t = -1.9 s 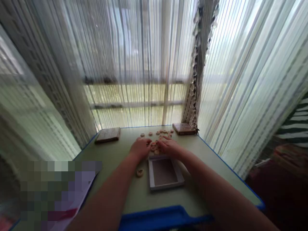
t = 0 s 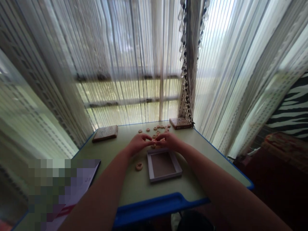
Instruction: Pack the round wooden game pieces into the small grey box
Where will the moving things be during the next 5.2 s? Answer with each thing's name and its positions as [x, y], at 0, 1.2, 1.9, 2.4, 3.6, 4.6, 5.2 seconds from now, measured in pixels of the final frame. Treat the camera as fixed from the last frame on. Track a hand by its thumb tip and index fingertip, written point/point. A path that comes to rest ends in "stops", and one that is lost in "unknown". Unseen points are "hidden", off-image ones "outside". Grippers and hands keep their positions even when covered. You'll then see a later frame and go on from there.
round wooden game piece: [156, 141] [152, 157] hidden hidden hidden hidden hidden
round wooden game piece: [153, 141] [149, 144] [152, 148] [150, 150] stops
left hand: [155, 142]/[153, 140] [149, 143]/[150, 144] [151, 146]/[148, 151] [150, 144]/[149, 148] [143, 137]/[146, 134] [144, 137]/[147, 137] [144, 138]/[148, 138]
right hand: [156, 143]/[155, 141] [153, 158]/[155, 155] [156, 152]/[153, 151] [152, 152]/[154, 150] [159, 136]/[156, 135] [159, 139]/[156, 139] [159, 137]/[157, 132]

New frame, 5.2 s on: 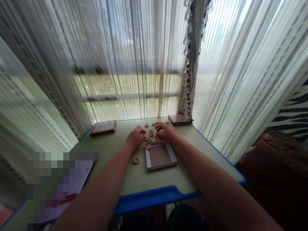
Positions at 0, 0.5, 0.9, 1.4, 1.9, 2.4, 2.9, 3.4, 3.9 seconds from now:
round wooden game piece: hidden [157, 129] [155, 133] [154, 132] [152, 135] [154, 137] [153, 152] [150, 151] [148, 151]
left hand: [142, 133]/[146, 133] [153, 134]/[151, 131] [153, 136]/[153, 133] [152, 136]/[154, 132] [153, 136]/[152, 134] [145, 136]/[148, 132] [142, 135]/[143, 135] [142, 134]/[145, 132] [141, 135]/[141, 128]
right hand: [157, 133]/[155, 128] [157, 130]/[158, 129] [156, 135]/[157, 133] [155, 134]/[156, 132] [155, 137]/[152, 134] [155, 140]/[154, 138] [154, 154]/[154, 151] [151, 154]/[154, 151] [151, 154]/[152, 151]

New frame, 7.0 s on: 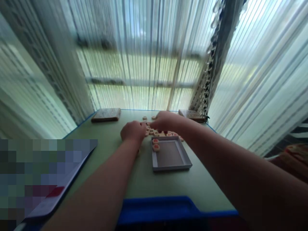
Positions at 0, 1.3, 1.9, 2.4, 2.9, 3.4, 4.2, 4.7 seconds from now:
round wooden game piece: hidden hidden hidden hidden hidden [169, 126] [168, 126] [157, 141]
left hand: [143, 124]/[140, 128] [146, 119]/[145, 119] [154, 124]/[153, 125] [152, 123]/[151, 124] [154, 124]/[153, 121] [166, 126]/[165, 120] [160, 119]/[162, 118] [153, 122]/[149, 126]

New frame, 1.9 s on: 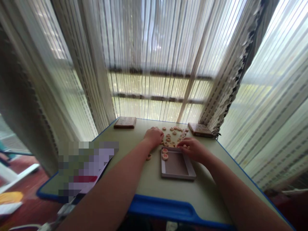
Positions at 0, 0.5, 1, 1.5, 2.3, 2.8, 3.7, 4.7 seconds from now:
round wooden game piece: hidden hidden hidden [178, 138] [177, 138] [166, 151] [164, 156] [164, 156]
left hand: [164, 135]/[163, 136] [163, 134]/[162, 135] [164, 135]/[163, 132] [175, 139]/[174, 133] [170, 132]/[172, 131] [163, 134]/[160, 136] stops
right hand: [181, 147]/[177, 148] [182, 147]/[177, 148] [181, 146]/[177, 147] [179, 140]/[177, 137] [176, 141]/[177, 138] [167, 152]/[167, 149] [166, 152]/[167, 151] [181, 140]/[179, 139]

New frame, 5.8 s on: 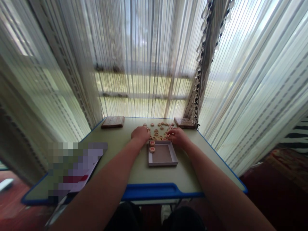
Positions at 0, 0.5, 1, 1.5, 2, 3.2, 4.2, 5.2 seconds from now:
right hand: [171, 134]/[167, 134] [174, 139]/[169, 140] [169, 137]/[170, 137] [173, 137]/[172, 136] [171, 136]/[169, 135] [176, 134]/[174, 129] [171, 137]/[170, 136] [171, 139]/[170, 137]

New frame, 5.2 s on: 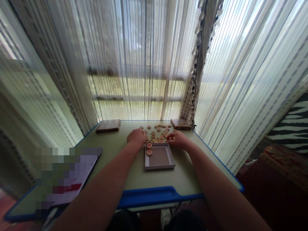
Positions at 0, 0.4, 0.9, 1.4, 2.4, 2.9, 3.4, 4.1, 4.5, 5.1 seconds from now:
round wooden game piece: hidden [168, 138] [169, 139] [162, 141] [149, 153] stops
left hand: [145, 133]/[143, 135] [141, 139]/[141, 135] [141, 139]/[141, 135] [139, 135]/[140, 131] [142, 140]/[142, 138] [142, 139]/[142, 137] [146, 131]/[146, 132] stops
right hand: [168, 141]/[167, 139] [168, 140]/[168, 139] [170, 143]/[169, 140] [162, 144]/[162, 141] [151, 154]/[151, 150] [150, 153]/[149, 150] [161, 140]/[160, 139] [164, 135]/[165, 140] [165, 140]/[166, 139] [166, 136]/[166, 139]

